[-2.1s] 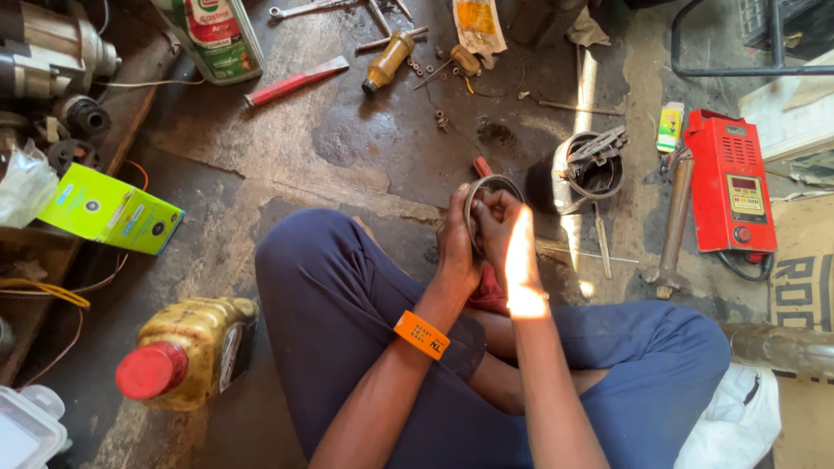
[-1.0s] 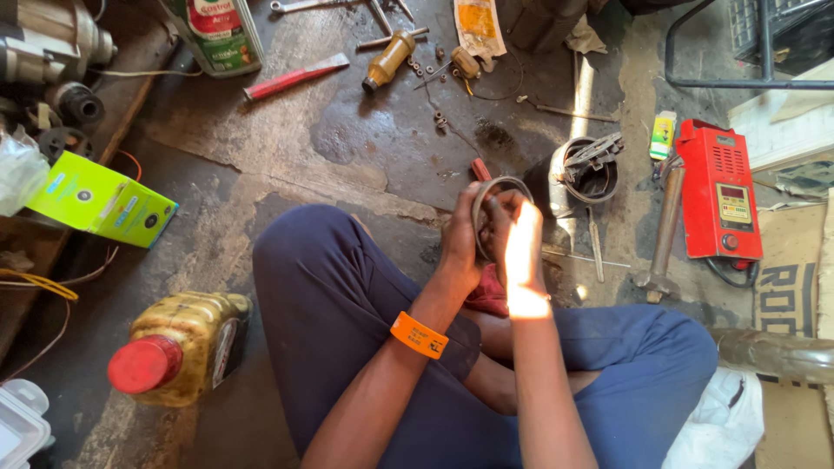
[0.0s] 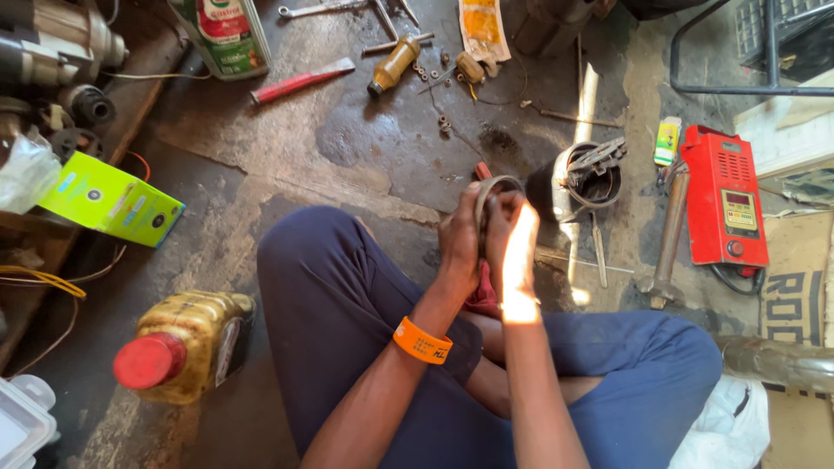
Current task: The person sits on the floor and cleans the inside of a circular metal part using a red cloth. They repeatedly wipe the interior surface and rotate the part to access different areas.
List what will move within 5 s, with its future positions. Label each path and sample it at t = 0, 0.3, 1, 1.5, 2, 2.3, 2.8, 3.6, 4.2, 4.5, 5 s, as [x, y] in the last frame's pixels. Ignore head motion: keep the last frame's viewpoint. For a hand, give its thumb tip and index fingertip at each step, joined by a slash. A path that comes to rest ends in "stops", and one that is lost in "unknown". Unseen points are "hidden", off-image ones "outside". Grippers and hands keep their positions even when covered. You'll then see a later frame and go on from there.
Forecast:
round metal end cover: [498, 214] [495, 216] [503, 216] [500, 215] [505, 215] [511, 216] [515, 217] [514, 219] [523, 229] [521, 242] [522, 242]
small piece of sandpaper: hidden hidden hidden hidden hidden hidden [537, 220] [537, 223] [540, 233] [525, 243] [555, 254]
left hand: [469, 191]/[491, 200] [467, 187]/[487, 202] [474, 189]/[498, 206] [472, 187]/[492, 204] [470, 188]/[501, 184] [467, 186]/[504, 183] [468, 184]/[509, 184] [469, 190]/[501, 187] [484, 194]/[517, 197] [495, 199]/[525, 208] [496, 200]/[521, 213]
right hand: [491, 194]/[487, 207] [478, 201]/[477, 212] [498, 202]/[493, 206] [489, 199]/[488, 212] [496, 190]/[501, 203] [565, 216]/[559, 221] [612, 427]/[640, 430] [643, 438]/[670, 442] [623, 312]/[625, 289] [521, 265]/[522, 242] [575, 258]/[563, 246]

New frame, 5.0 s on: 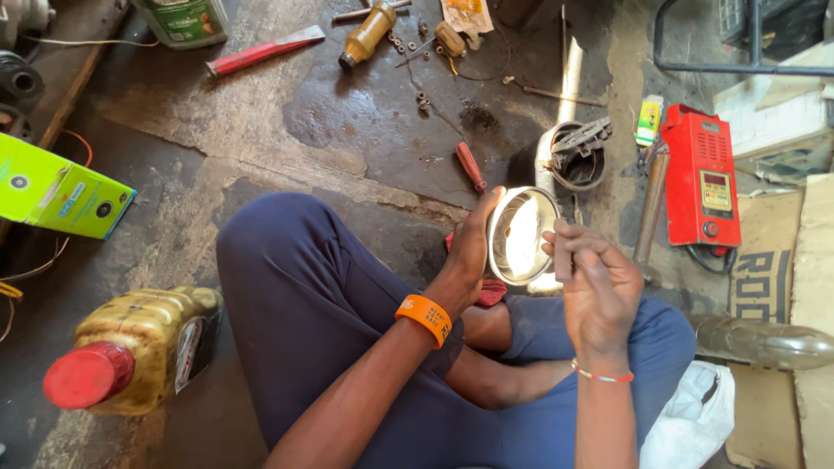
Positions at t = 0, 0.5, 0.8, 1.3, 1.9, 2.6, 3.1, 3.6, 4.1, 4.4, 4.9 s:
round metal end cover: [523, 236] [525, 236] [524, 235] [517, 229] [511, 219] [503, 207] [502, 202] [500, 207] [504, 202] [505, 199] [496, 195]
small piece of sandpaper: [562, 253] [560, 246] [536, 236] [533, 216] hidden hidden hidden hidden hidden hidden hidden
left hand: [495, 190]/[521, 204] [498, 191]/[523, 205] [496, 192]/[521, 202] [484, 190]/[511, 195] [479, 188]/[500, 206] [467, 181]/[491, 205] [465, 171]/[484, 194] [466, 175]/[487, 194] [470, 171]/[497, 185] [474, 165]/[494, 188] [463, 170]/[489, 191]
right hand: [584, 257]/[571, 244] [560, 247]/[560, 232] [556, 238]/[541, 221] [527, 222]/[523, 212] [504, 196]/[498, 208] [493, 190]/[490, 199] [484, 185]/[486, 194] [492, 180]/[490, 194] [497, 181]/[494, 195] [499, 179]/[497, 189] [494, 174]/[490, 185]

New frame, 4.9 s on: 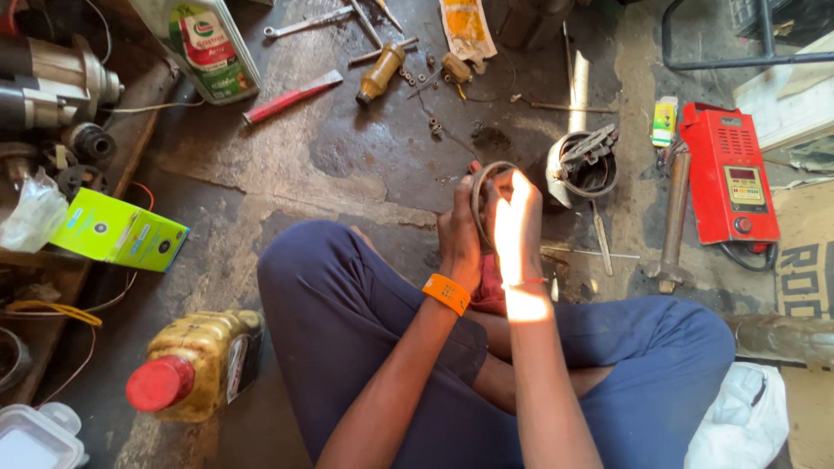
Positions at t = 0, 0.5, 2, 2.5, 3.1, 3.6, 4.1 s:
round metal end cover: [496, 205] [493, 204] [489, 208] [481, 204] stops
left hand: [463, 186]/[491, 203] [458, 183]/[487, 205] [453, 184]/[481, 201] [446, 185]/[471, 197] [445, 184]/[472, 196] stops
right hand: [490, 186]/[488, 196] [486, 189]/[484, 196] [473, 188]/[474, 200] [470, 182]/[470, 196] stops

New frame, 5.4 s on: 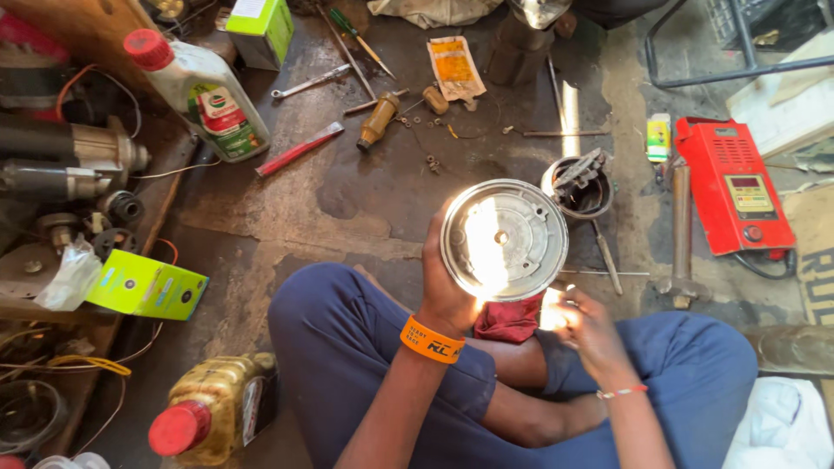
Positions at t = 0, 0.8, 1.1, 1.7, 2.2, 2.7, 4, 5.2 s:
round metal end cover: [503, 240] [525, 257] [519, 255] [524, 260] [518, 263] [519, 259] [501, 250] [496, 245]
small piece of sandpaper: hidden hidden [618, 292] [543, 240] [515, 251] hidden hidden hidden
left hand: [444, 207]/[483, 195] [471, 223]/[509, 217] [468, 222]/[507, 216] [478, 227]/[515, 224] [484, 228]/[516, 229] [484, 227]/[513, 231] [476, 228]/[499, 217] [476, 226]/[494, 213]
right hand: [555, 306]/[551, 305] [559, 296]/[553, 284] [628, 273]/[627, 265] [548, 253]/[544, 242] [515, 240]/[514, 243] [515, 248]/[514, 255] [486, 234]/[488, 240] [494, 232]/[489, 235]

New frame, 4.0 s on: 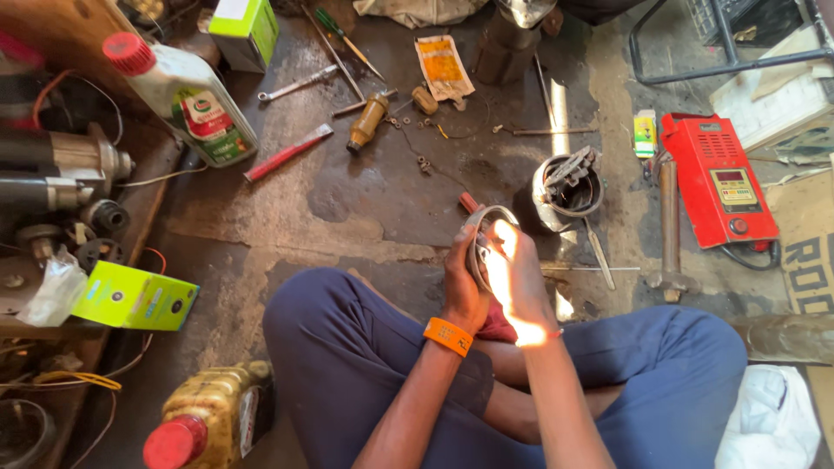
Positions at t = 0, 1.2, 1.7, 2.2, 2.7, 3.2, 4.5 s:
left hand: [467, 226]/[489, 214] [467, 224]/[483, 210] [467, 223]/[486, 212] [459, 220]/[481, 202] [454, 223]/[483, 217] [456, 220]/[480, 207] [450, 215]/[480, 197]
right hand: [477, 231]/[479, 237] [485, 230]/[480, 233] [480, 238]/[476, 240] [484, 227]/[480, 233] [484, 223]/[474, 222] [490, 219]/[481, 220] [590, 240]/[580, 235]

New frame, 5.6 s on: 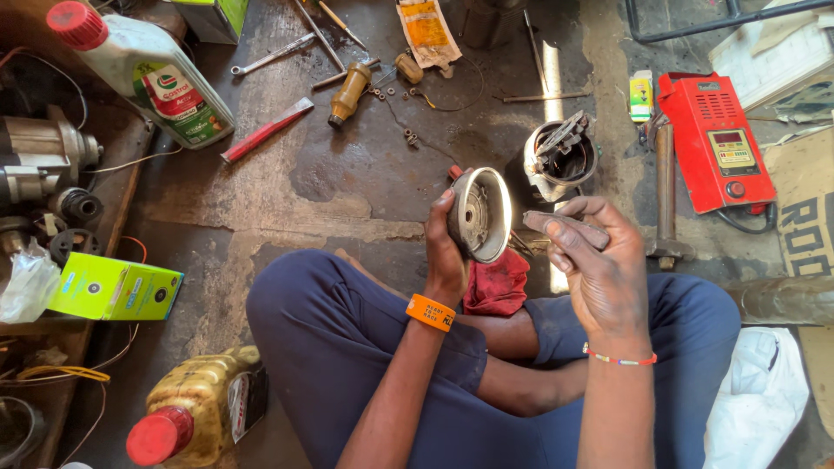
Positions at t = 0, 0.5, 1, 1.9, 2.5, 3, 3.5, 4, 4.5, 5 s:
round metal end cover: [481, 215] [494, 222] [506, 233] [504, 236] [503, 233] [506, 235] [494, 227] stops
small piece of sandpaper: [571, 231] [523, 225] [510, 213] hidden hidden hidden [509, 215] [488, 221] [493, 228] hidden
left hand: [445, 193]/[476, 176] [452, 201]/[481, 193] [469, 206]/[499, 202] [467, 211]/[498, 201] [468, 212]/[494, 205] [463, 213]/[492, 204] [454, 205]/[484, 195] [456, 201]/[483, 205] [449, 202]/[481, 204] [455, 212]/[479, 203]
right hand: [555, 223]/[567, 212] [501, 220]/[504, 202] [500, 220]/[492, 220] [507, 214]/[506, 221] [502, 216]/[501, 223] [504, 215]/[503, 222] [509, 225]/[510, 208] [491, 236]/[483, 217] [511, 238]/[493, 225] [483, 211]/[481, 214]

